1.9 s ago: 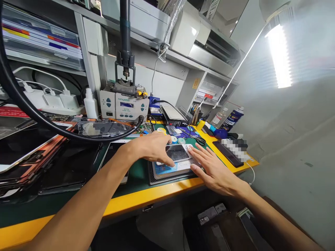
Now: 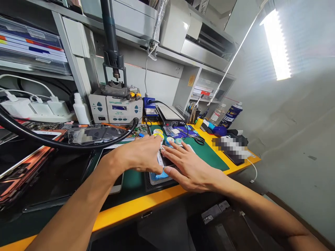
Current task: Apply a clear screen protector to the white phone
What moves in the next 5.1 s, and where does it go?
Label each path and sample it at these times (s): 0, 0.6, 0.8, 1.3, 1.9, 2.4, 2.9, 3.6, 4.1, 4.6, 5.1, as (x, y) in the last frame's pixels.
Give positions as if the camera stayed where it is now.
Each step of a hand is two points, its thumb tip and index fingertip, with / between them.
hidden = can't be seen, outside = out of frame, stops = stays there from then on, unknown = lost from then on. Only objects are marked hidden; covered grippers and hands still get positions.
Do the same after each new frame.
white phone: (163, 157) (173, 152) (173, 155) (177, 156) (177, 156) (176, 156) (174, 157) (173, 157) (170, 157) (174, 154) (174, 156)
small white wipe: (162, 149) (159, 155) (159, 159) (171, 160) (194, 154) (190, 147) (185, 146) (179, 146) (173, 149) (159, 155) (169, 157)
left hand: (160, 169)/(160, 151) (156, 168)/(163, 146) (155, 168)/(165, 148) (164, 167)/(168, 152) (162, 166)/(164, 152) stops
right hand: (165, 171)/(160, 152) (170, 180)/(157, 167) (174, 189)/(157, 168) (185, 189)/(168, 163) (206, 174)/(192, 156) (199, 163)/(188, 149) (193, 162)/(183, 149) (183, 158)/(176, 149) (179, 165)/(170, 152) (170, 180)/(157, 163) (179, 181)/(167, 161)

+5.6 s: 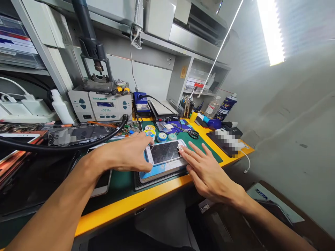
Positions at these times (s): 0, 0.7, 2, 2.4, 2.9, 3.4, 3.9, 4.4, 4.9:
white phone: (166, 153) (167, 152) (164, 153) (159, 155) (158, 153) (160, 149) (163, 150) (165, 152) (166, 153)
small white wipe: (181, 149) (185, 149) (175, 142) (162, 144) (147, 147) (145, 153) (148, 155) (171, 151) (187, 149)
left hand: (148, 166)/(152, 148) (155, 165)/(154, 149) (151, 167)/(153, 148) (151, 167)/(151, 150) (149, 164)/(148, 151) (147, 164)/(150, 145) (146, 169)/(152, 147) (156, 165)/(155, 146) (155, 165)/(155, 145)
right hand: (189, 168)/(178, 152) (194, 166)/(183, 152) (181, 156)/(174, 144) (169, 159)/(161, 148) (155, 164)/(145, 153) (159, 172)/(144, 159) (165, 183)/(147, 165) (185, 176)/(170, 156) (198, 168)/(184, 152)

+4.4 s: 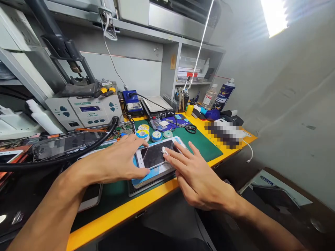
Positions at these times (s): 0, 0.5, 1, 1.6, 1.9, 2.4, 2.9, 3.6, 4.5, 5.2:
white phone: (158, 153) (160, 154) (160, 153) (160, 152) (160, 153) (160, 153) (159, 131) (142, 124) (132, 122) (132, 121)
small white wipe: (164, 151) (183, 146) (191, 146) (197, 128) (188, 127) hidden hidden hidden (183, 120) (183, 120)
left hand: (149, 168)/(148, 148) (148, 168)/(148, 147) (154, 167)/(147, 147) (156, 163)/(145, 149) (156, 162)/(145, 150) (153, 162)/(144, 149) (140, 123)/(128, 114) (140, 119)/(149, 118) (119, 113)/(142, 111) (117, 112)/(140, 109)
right hand: (180, 177)/(163, 157) (194, 166)/(179, 151) (199, 160)/(187, 149) (198, 136)/(191, 129) (189, 129)/(185, 123) (160, 155)/(152, 144) (161, 127)/(165, 126) (154, 119)/(152, 125) (150, 140)/(145, 135) (150, 141)/(147, 136)

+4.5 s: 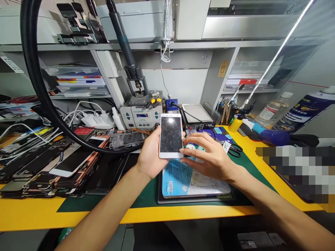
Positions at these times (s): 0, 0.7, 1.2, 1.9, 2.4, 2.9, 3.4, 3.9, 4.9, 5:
white phone: (171, 136) (171, 135) (171, 136) (173, 137) (173, 137) (174, 138) (182, 157) (184, 166) (183, 171) (183, 171)
clear screen protector: hidden hidden (172, 137) (173, 137) (174, 138) (211, 113) (207, 113) (193, 128) (201, 137) (199, 137)
left hand: (162, 126)/(181, 127) (161, 126)/(180, 124) (160, 126)/(179, 125) (160, 126)/(181, 126) (161, 126)/(183, 128) (164, 126)/(183, 129) (188, 156)/(188, 149) (187, 163)/(183, 155) (188, 152)/(183, 147) (189, 149)/(185, 149)
right hand: (184, 158)/(181, 152) (184, 159)/(183, 155) (185, 159)/(182, 156) (189, 159)/(183, 157) (190, 158)/(184, 156) (235, 124)/(234, 120) (226, 113)/(225, 113) (211, 124)/(211, 125) (215, 132)/(211, 133) (215, 131)/(209, 131)

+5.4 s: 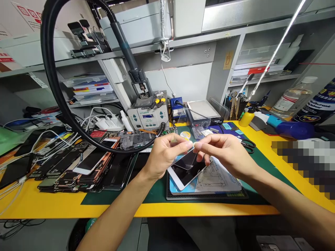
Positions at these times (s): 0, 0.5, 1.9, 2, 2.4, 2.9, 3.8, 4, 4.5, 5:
clear screen protector: (188, 143) (186, 145) (193, 146) (194, 147) (193, 137) (194, 153) (191, 140) (191, 146) (194, 157) (195, 156)
left hand: (194, 143)/(190, 146) (191, 142)/(190, 145) (180, 140)/(184, 124) (182, 143)/(190, 133) (178, 135)/(182, 139) (190, 145)/(190, 153) (184, 141)/(184, 150) (184, 142)/(183, 151) (186, 144)/(185, 154) (192, 148)/(191, 157)
right hand: (195, 147)/(197, 153) (194, 149)/(199, 155) (205, 143)/(207, 147) (205, 144)/(207, 149) (207, 129)/(211, 138) (209, 126)/(203, 135) (210, 127)/(215, 137) (207, 130)/(206, 138) (206, 133)/(205, 143) (205, 144)/(193, 145)

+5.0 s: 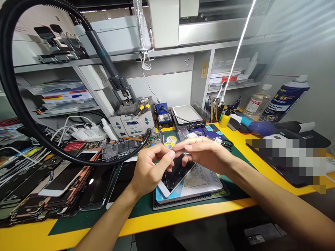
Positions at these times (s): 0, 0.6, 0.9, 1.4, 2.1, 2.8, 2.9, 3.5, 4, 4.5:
clear screen protector: (177, 160) (177, 161) (177, 161) (177, 162) (178, 162) (176, 165) (175, 164) (172, 167) (176, 167) (173, 168)
left hand: (174, 153)/(173, 162) (174, 153)/(174, 163) (175, 153)/(174, 163) (176, 155)/(175, 166) (176, 156)/(176, 165) (172, 151)/(171, 162) (172, 149)/(173, 155) (158, 137)/(160, 144) (144, 128)/(142, 142) (156, 137)/(161, 137)
right hand: (185, 148)/(174, 150) (184, 147)/(179, 151) (184, 148)/(180, 151) (179, 153)/(180, 154) (179, 152)/(181, 156) (180, 154)/(181, 157) (178, 158)/(183, 162) (176, 162)/(183, 164) (179, 157)/(186, 162) (178, 161)/(185, 164)

